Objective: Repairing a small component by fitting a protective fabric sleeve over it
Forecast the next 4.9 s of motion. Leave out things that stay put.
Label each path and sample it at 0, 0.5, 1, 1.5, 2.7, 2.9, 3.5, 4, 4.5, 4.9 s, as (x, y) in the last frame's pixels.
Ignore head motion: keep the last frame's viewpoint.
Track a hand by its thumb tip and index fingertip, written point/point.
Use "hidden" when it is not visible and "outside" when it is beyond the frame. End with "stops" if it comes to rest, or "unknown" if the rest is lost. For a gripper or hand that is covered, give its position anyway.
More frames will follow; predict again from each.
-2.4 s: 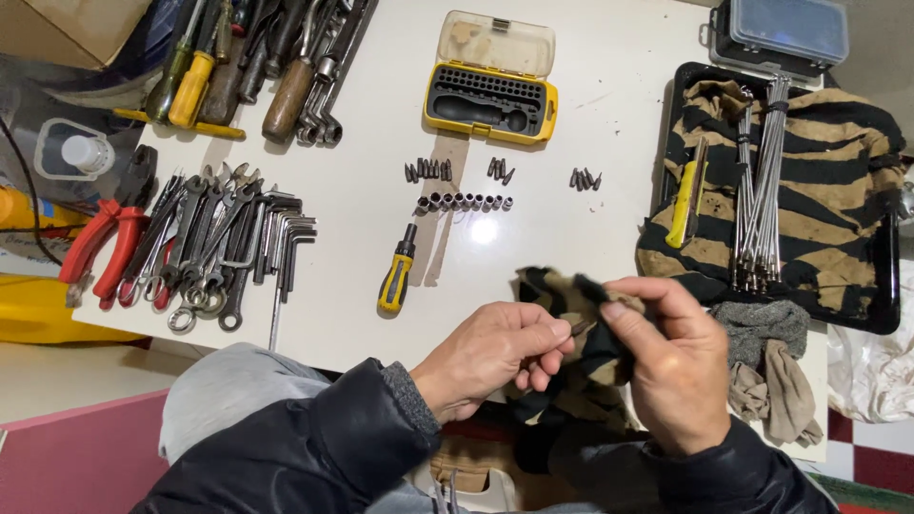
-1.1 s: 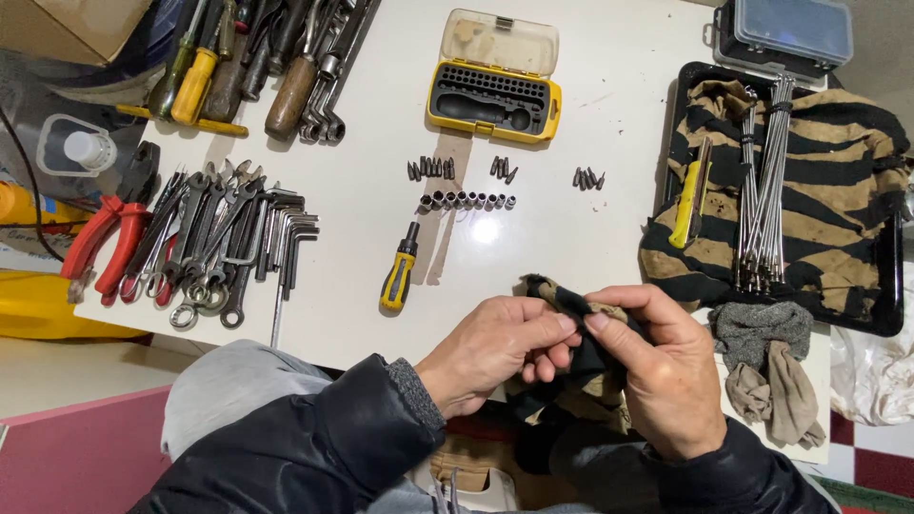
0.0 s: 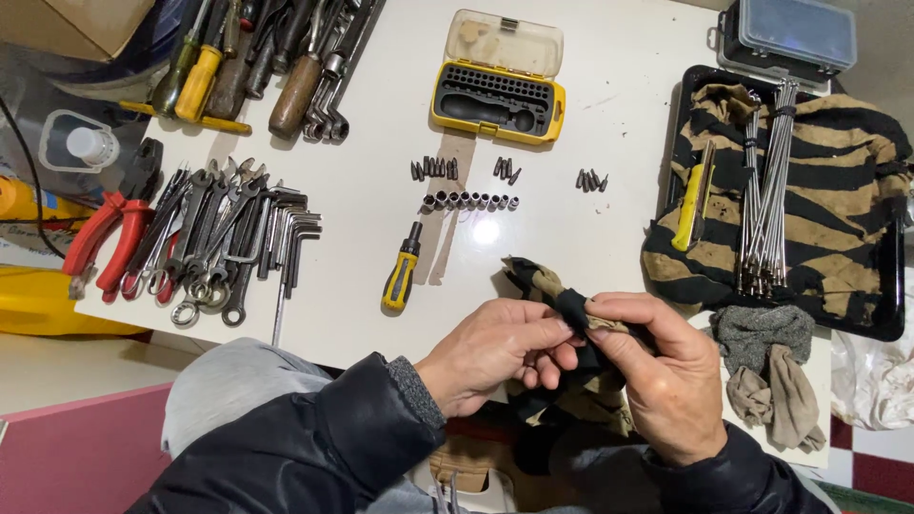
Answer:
right hand: (598, 329)/(593, 310) (593, 331)/(589, 312) (592, 333)/(589, 315) (593, 332)/(588, 314) (608, 316)/(607, 300) (600, 329)/(595, 306) (593, 329)/(583, 312) (593, 335)/(584, 313) (609, 324)/(608, 299) (606, 323)/(601, 302)

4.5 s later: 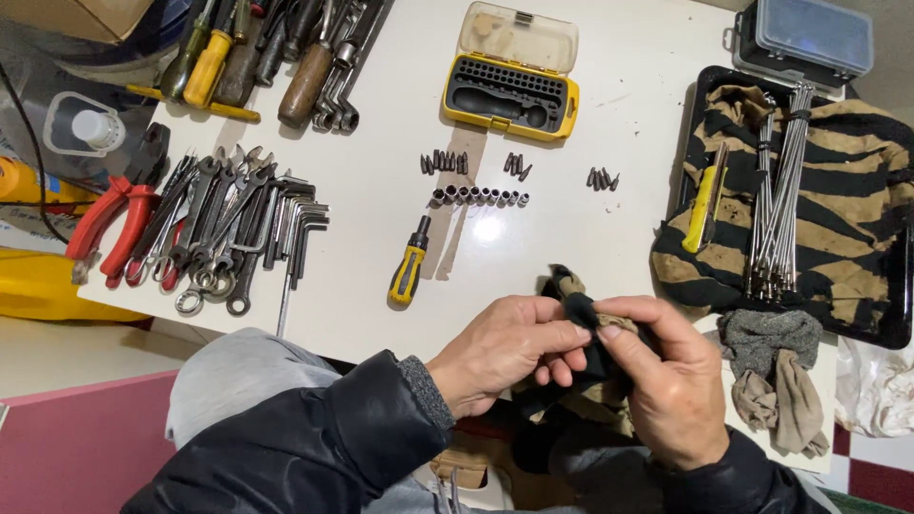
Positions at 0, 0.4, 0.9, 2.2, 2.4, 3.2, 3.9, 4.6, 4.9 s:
black and tan striped cloth: (591, 351) (594, 350) (598, 338) (594, 350) (596, 344) (586, 341) (584, 345) (598, 331) (596, 344)
left hand: (588, 327)/(582, 342) (592, 330)/(583, 343) (583, 319)/(588, 329) (579, 330)/(592, 326) (583, 327)/(592, 320) (570, 341)/(594, 317) (580, 337)/(593, 324) (579, 320)/(589, 315) (580, 332)/(590, 332)
right hand: (619, 324)/(618, 299) (616, 323)/(611, 302) (621, 316)/(630, 288) (600, 333)/(596, 299) (613, 326)/(614, 297) (604, 338)/(590, 310) (599, 330)/(594, 316) (634, 303)/(636, 282) (605, 320)/(601, 301)

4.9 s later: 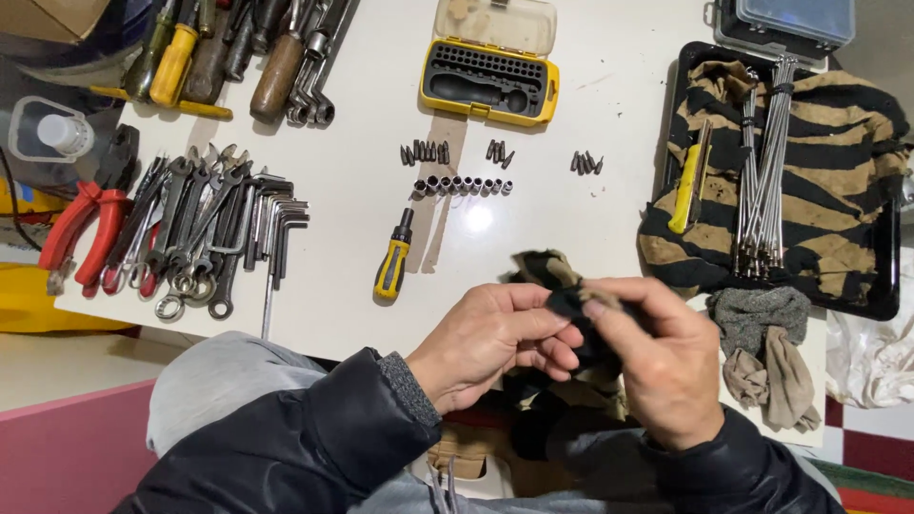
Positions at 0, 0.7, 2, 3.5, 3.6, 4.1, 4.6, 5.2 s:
right hand: (593, 307)/(587, 287) (612, 306)/(607, 279) (622, 294)/(624, 274) (595, 310)/(589, 293) (614, 295)/(614, 276) (615, 297)/(615, 277) (596, 326)/(587, 308) (594, 318)/(586, 303)

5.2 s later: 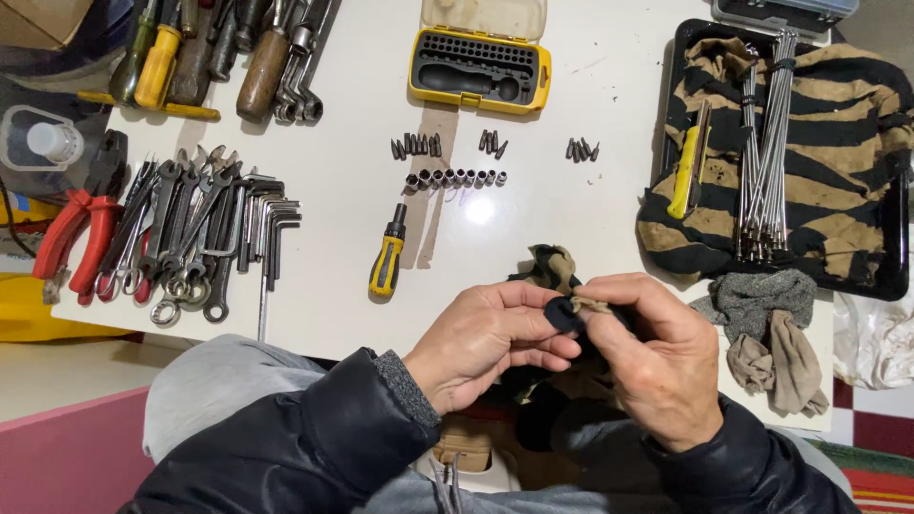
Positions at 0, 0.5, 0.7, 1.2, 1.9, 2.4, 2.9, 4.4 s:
right hand: (589, 310)/(581, 295) (597, 306)/(589, 294) (622, 283)/(626, 264) (620, 287)/(621, 270) (590, 306)/(585, 290) stops

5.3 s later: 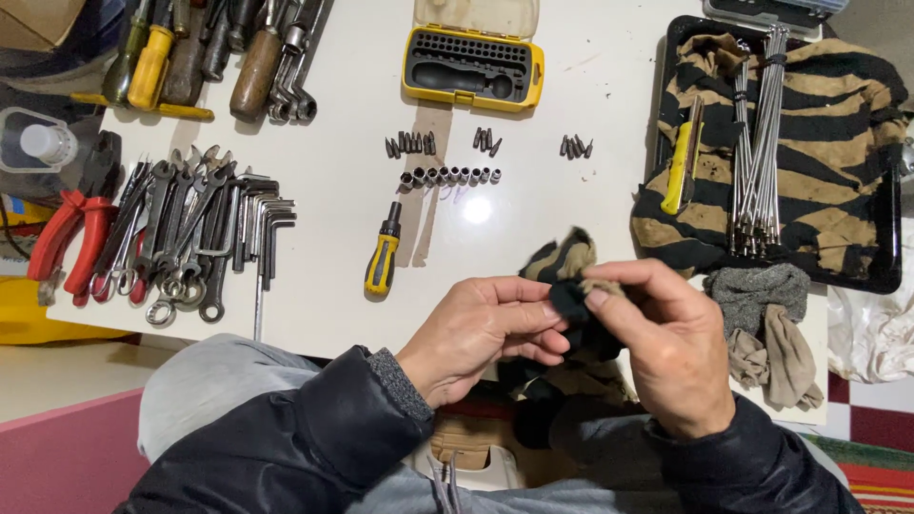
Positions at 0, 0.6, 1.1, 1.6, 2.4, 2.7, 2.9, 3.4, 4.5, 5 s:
left hand: (558, 311)/(563, 307) (556, 311)/(569, 305) (556, 309)/(566, 310) (558, 304)/(569, 302) (562, 315)/(558, 309) (563, 309)/(567, 304) (567, 327)/(574, 320) (560, 310)/(567, 315) (564, 306)/(561, 323) (560, 312)/(557, 333)
right hand: (593, 295)/(588, 278) (576, 309)/(568, 291) (579, 309)/(568, 292) (578, 307)/(569, 288) (606, 289)/(609, 255) (581, 311)/(573, 291) (581, 305)/(576, 291) (577, 309)/(569, 292) (595, 309)/(593, 284) (615, 300)/(613, 277)

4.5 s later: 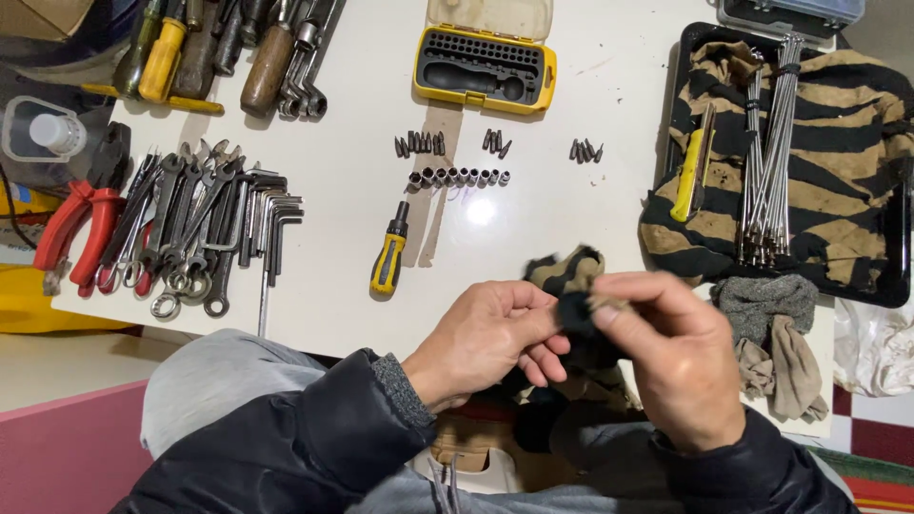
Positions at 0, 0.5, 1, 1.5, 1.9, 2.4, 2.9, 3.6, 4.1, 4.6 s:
black and tan striped cloth: (580, 317) (587, 321) (578, 330) (566, 323) (582, 347) (563, 325) (568, 321) (579, 356) (559, 348) (555, 333)
left hand: (571, 310)/(567, 327) (567, 316)/(563, 336) (575, 307)/(566, 324) (540, 298)/(528, 327) (553, 319)/(541, 327) (553, 316)/(536, 340) (549, 316)/(538, 336) (544, 315)/(539, 328) (550, 311)/(540, 338) (540, 301)/(539, 327)
right hand: (602, 314)/(601, 288) (622, 305)/(621, 282) (590, 322)/(589, 301) (585, 325)/(574, 311) (590, 316)/(592, 297) (588, 336)/(576, 325) (593, 333)/(583, 325) (585, 324)/(571, 311) (580, 335)/(569, 321) (590, 316)/(553, 292)

